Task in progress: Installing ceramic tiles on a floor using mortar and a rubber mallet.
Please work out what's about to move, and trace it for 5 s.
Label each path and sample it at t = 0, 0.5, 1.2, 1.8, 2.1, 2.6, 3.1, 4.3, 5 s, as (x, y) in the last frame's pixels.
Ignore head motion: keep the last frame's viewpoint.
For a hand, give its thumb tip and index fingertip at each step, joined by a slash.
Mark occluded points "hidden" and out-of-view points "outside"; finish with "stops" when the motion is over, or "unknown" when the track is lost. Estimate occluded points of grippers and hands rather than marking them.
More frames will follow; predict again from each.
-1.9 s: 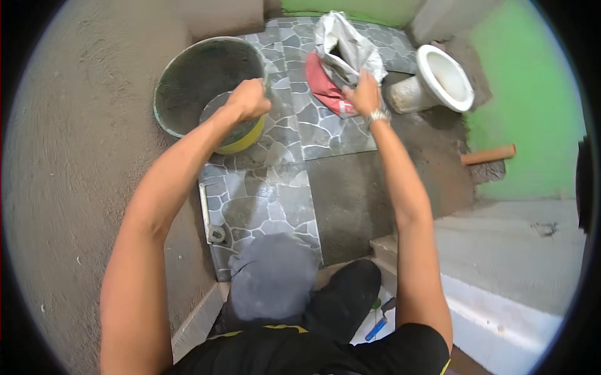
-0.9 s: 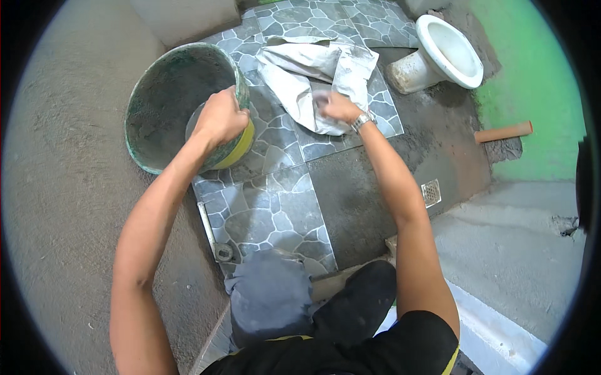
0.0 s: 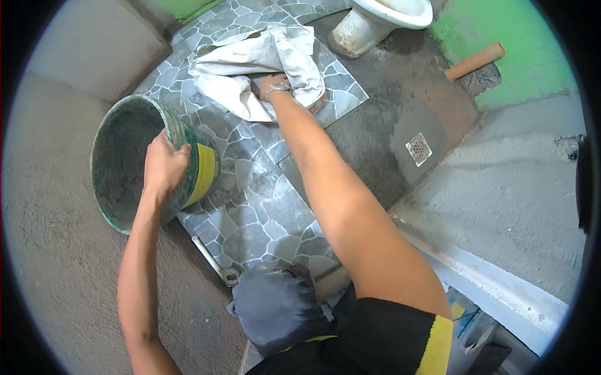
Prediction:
left hand: (191, 138)/(185, 126) (192, 139)/(186, 128) (191, 132)/(188, 122) (203, 123)/(201, 112) (190, 128)/(187, 117) (191, 133)/(190, 122) (198, 124)/(197, 111) (197, 139)/(192, 125) (196, 131)/(192, 118)
right hand: (270, 87)/(281, 74) (266, 72)/(274, 74) (309, 44)/(308, 50) (371, 147)/(368, 145) (336, 173)/(340, 172) (323, 165)/(320, 167) (353, 146)/(349, 143) (267, 61)/(268, 63) (365, 158)/(361, 157)

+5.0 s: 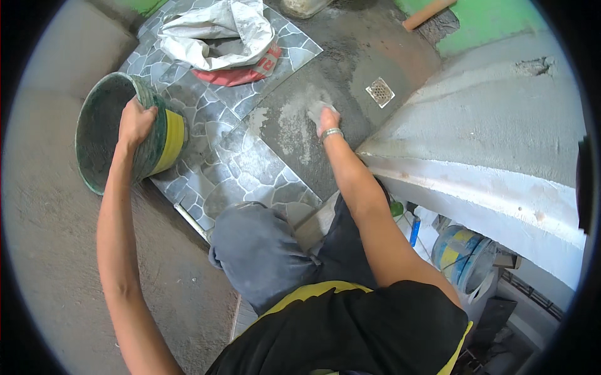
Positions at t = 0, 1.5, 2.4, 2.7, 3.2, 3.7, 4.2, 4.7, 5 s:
white and red cement sack: (221, 42) (212, 54) stops
right hand: (311, 108)/(308, 108) (220, 84)/(223, 75) (221, 70)/(224, 61) (215, 69)/(225, 47) (220, 74)/(225, 71) (214, 39)/(213, 41) (278, 128)/(277, 133) (322, 138)/(318, 135) (301, 131)/(294, 131)

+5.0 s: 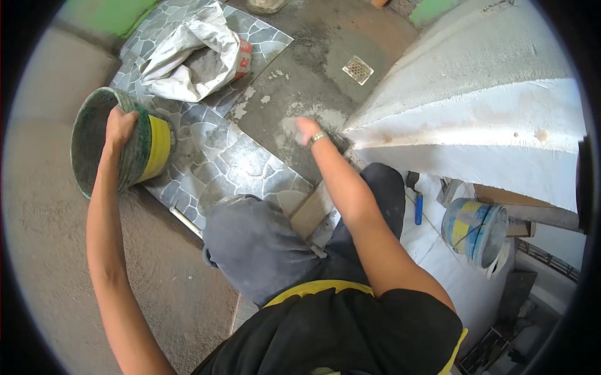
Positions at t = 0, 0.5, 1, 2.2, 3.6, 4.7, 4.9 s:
right hand: (291, 117)/(284, 118) (311, 109)/(305, 110) (296, 64)/(291, 63) (196, 50)/(192, 55) (312, 153)/(315, 155) (293, 90)/(294, 82) (213, 64)/(215, 59)

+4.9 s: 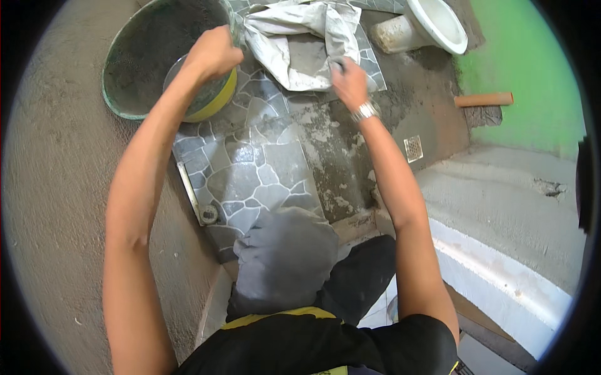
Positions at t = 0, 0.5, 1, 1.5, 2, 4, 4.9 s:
left hand: (233, 48)/(230, 39) (256, 47)/(248, 41) (237, 57)/(233, 48) (222, 38)/(219, 39) (241, 35)/(229, 39) (230, 38)/(221, 37) (226, 30)/(223, 34)
right hand: (331, 66)/(332, 62) (303, 50)/(306, 42) (304, 38)/(302, 43) (326, 166)/(325, 172) (346, 201)/(351, 196) (357, 155)/(359, 150) (388, 277)/(392, 276)

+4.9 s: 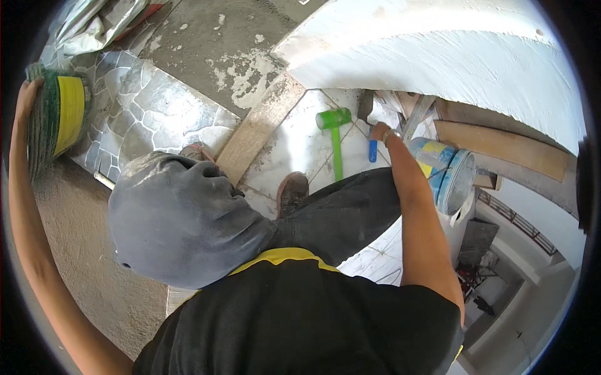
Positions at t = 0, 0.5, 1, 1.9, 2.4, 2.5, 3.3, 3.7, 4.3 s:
blue-handled trowel: (372, 134) (389, 115) (225, 125) (226, 128) (211, 123) (217, 123) (217, 95) (242, 76) (288, 113)
right hand: (368, 137)/(374, 134) (396, 124)/(394, 105) (225, 125)/(230, 128) (223, 122)/(238, 125) (204, 121)/(220, 121) (211, 117)/(228, 116) (212, 94)/(224, 90) (235, 68)/(241, 71) (299, 122)/(298, 107)

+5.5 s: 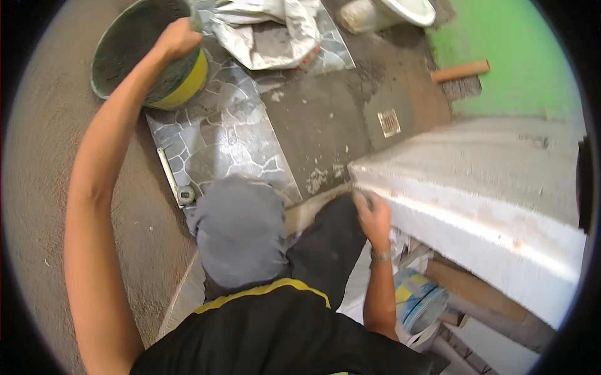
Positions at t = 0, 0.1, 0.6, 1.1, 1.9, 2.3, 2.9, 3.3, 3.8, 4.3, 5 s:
left hand: (197, 32)/(196, 28) (194, 39)/(191, 36) (192, 45)/(188, 41) (201, 39)/(200, 29) (208, 37)/(207, 33) (201, 37)/(200, 33) (208, 36)/(207, 29) (228, 28)/(229, 20) (199, 38)/(198, 29) (195, 39)/(195, 31) (200, 36)/(199, 30)
right hand: (358, 194)/(360, 194) (317, 131)/(320, 132) (259, 54)/(266, 53) (260, 48)/(268, 47) (340, 114)/(335, 113) (349, 132)/(347, 134) (363, 116)/(361, 112) (355, 101)/(350, 96) (318, 94)/(312, 89) (343, 109)/(339, 104) (325, 98)/(332, 98)

